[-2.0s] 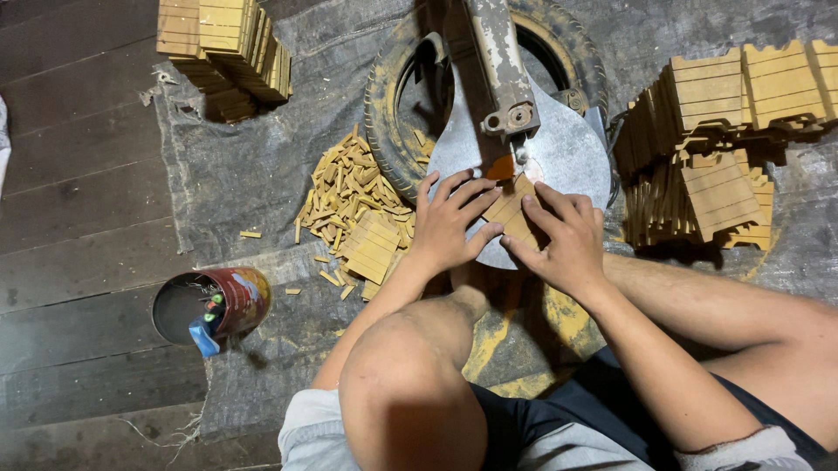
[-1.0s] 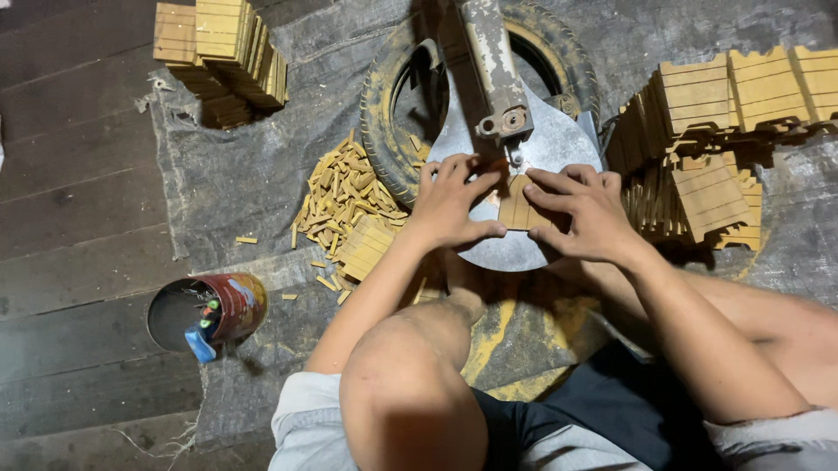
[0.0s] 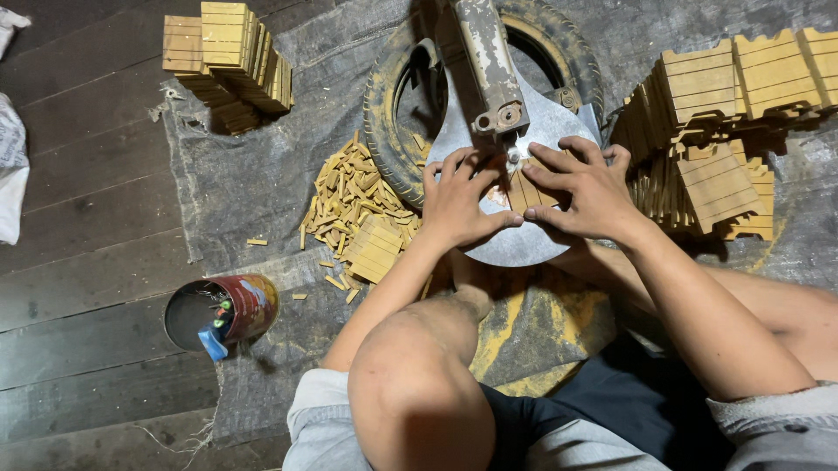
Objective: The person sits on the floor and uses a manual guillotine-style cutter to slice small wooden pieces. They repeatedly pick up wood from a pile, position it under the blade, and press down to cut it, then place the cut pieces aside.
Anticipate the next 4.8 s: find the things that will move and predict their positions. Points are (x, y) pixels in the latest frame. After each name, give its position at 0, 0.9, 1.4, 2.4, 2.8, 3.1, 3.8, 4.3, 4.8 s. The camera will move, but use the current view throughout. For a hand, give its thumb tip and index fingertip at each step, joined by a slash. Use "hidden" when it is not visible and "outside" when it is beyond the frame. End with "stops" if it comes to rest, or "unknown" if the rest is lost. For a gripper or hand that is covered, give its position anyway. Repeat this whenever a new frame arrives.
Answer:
lined wooden tile: (530, 190) (529, 184) (528, 179) (527, 171) (525, 167) (525, 164) (522, 158) (516, 150) (503, 148)
left hand: (523, 221)/(496, 183) (521, 213)/(498, 177) (519, 209)/(496, 180) (513, 203)/(491, 175) (514, 201)/(494, 161) (517, 200)/(494, 157) (520, 196)/(490, 149) (497, 189)/(476, 156) (493, 186)/(465, 174)
right hand: (529, 212)/(526, 172) (527, 206)/(525, 167) (525, 203)/(524, 163) (525, 195)/(523, 155) (525, 193)/(522, 155) (524, 190)/(521, 152) (523, 186)/(519, 152) (524, 178)/(518, 153) (521, 171)/(520, 149)

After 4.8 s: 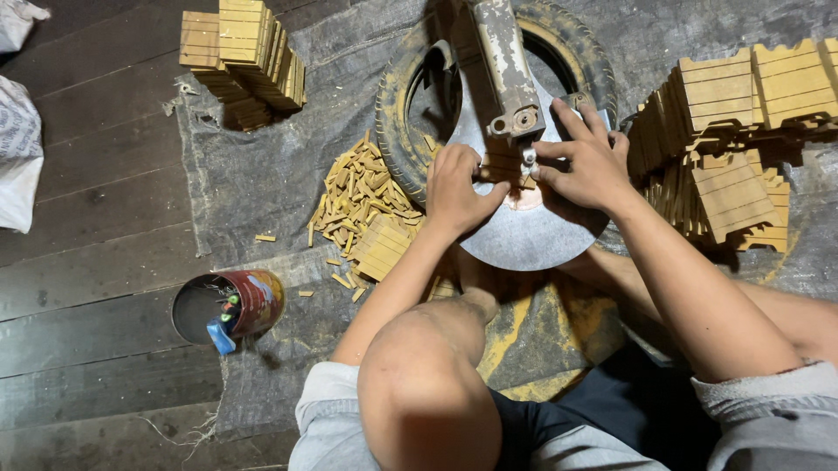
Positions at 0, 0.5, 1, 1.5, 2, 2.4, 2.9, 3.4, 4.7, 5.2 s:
lined wooden tile: (515, 152) (493, 143) (495, 137) (567, 172) (537, 225) (529, 220) (529, 218) (530, 216) (531, 212) (534, 209)
left hand: (503, 189)/(476, 177) (504, 186)/(481, 193) (509, 188)/(498, 188) (462, 187)/(469, 177) (513, 229)/(516, 200) (504, 220)/(509, 199) (503, 218)/(508, 197) stops
right hand: (532, 175)/(532, 153) (541, 158)/(533, 151) (542, 158)/(535, 156) (594, 187)/(594, 184) (524, 257)/(544, 213) (517, 245)/(535, 211) (517, 244)/(535, 211) (521, 242)/(535, 210) (528, 236)/(537, 203) (533, 234)/(535, 198)

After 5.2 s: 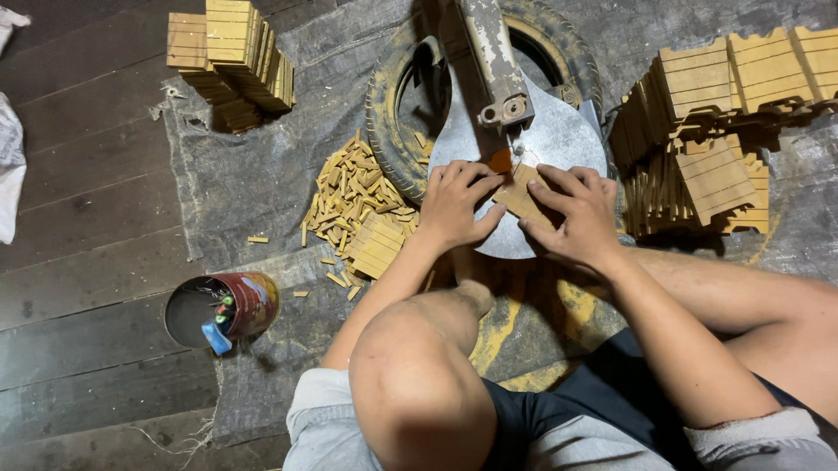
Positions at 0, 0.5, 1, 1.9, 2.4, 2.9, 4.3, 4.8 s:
lined wooden tile: (526, 198) (531, 190) (532, 182) (533, 176) (532, 174) (531, 172) (528, 163) (526, 159)
left hand: (502, 205)/(501, 183) (504, 205)/(501, 184) (516, 204)/(498, 171) (521, 201)/(499, 164) (518, 200)/(503, 161) (518, 199)/(502, 160) (519, 191)/(495, 167) (518, 191)/(498, 155)
right hand: (526, 223)/(527, 188) (536, 216)/(529, 182) (548, 207)/(530, 176) (537, 198)/(528, 169) (536, 197)/(529, 166) (536, 195)/(527, 164) (535, 188)/(524, 157) (534, 183)/(525, 155)

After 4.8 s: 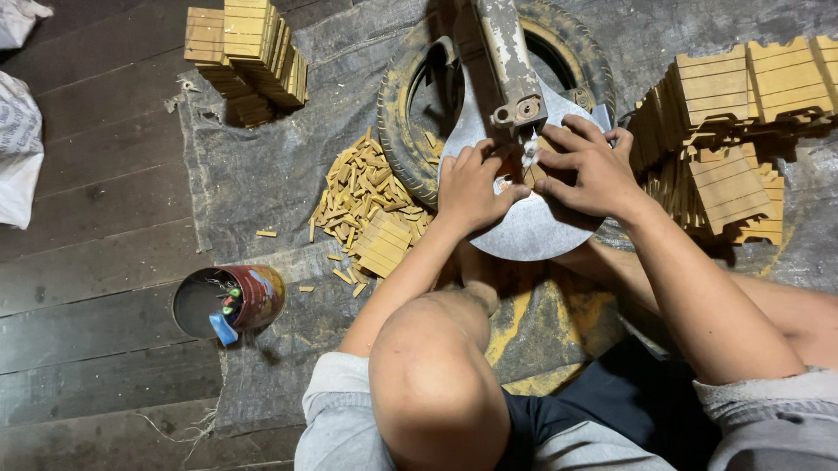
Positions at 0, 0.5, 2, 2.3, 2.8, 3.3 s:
lined wooden tile: (536, 161) (533, 152) (514, 145) (514, 143) (507, 133) (622, 147)
left hand: (526, 193)/(508, 156) (514, 189)/(501, 159) (507, 180)/(485, 174) (507, 178)/(485, 174) (509, 173)/(493, 157) (432, 220)/(426, 214)
right hand: (544, 185)/(535, 157) (538, 180)/(535, 153) (537, 161)/(535, 137) (539, 157)/(537, 133) (540, 142)/(543, 134) (632, 154)/(677, 86)

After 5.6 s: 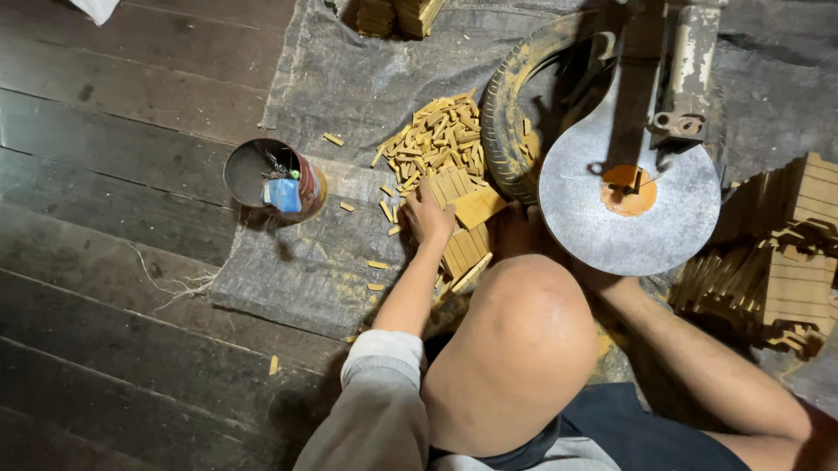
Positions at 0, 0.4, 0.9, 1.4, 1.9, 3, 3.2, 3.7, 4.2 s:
lined wooden tile: hidden hidden (540, 212) (652, 261) (638, 238) (626, 216) stops
left hand: (454, 208)/(423, 181) (450, 196)/(436, 184) (525, 174)/(529, 162) (588, 195)/(590, 179) (610, 229)/(610, 202) (607, 214)/(619, 191) (606, 214)/(620, 190) stops

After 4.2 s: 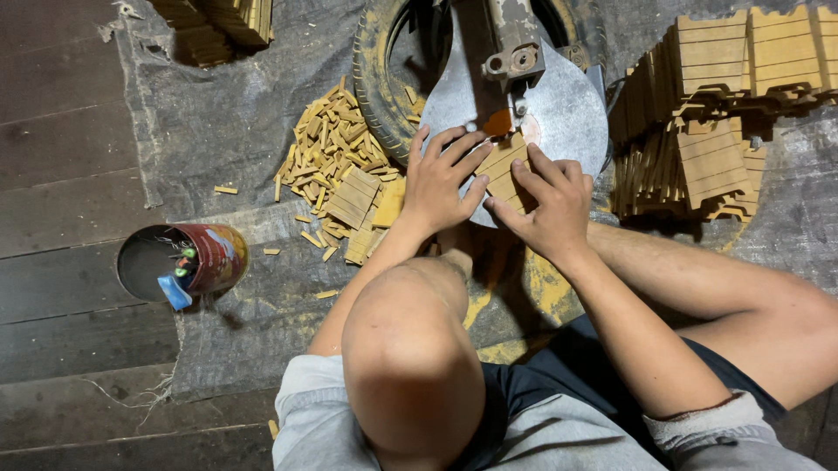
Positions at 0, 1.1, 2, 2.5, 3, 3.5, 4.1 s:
lined wooden tile: (508, 173) (509, 170) (513, 168) (525, 163) (534, 154) stops
left hand: (487, 178)/(491, 148) (490, 178)/(491, 149) (485, 173)/(492, 149) (499, 184)/(496, 152) (517, 187)/(499, 134) stops
right hand: (492, 201)/(513, 168) (496, 196)/(515, 165) (503, 196)/(516, 163) (528, 194)/(524, 158) (531, 189)/(529, 144) (525, 178)/(527, 138) (525, 177)/(527, 136)

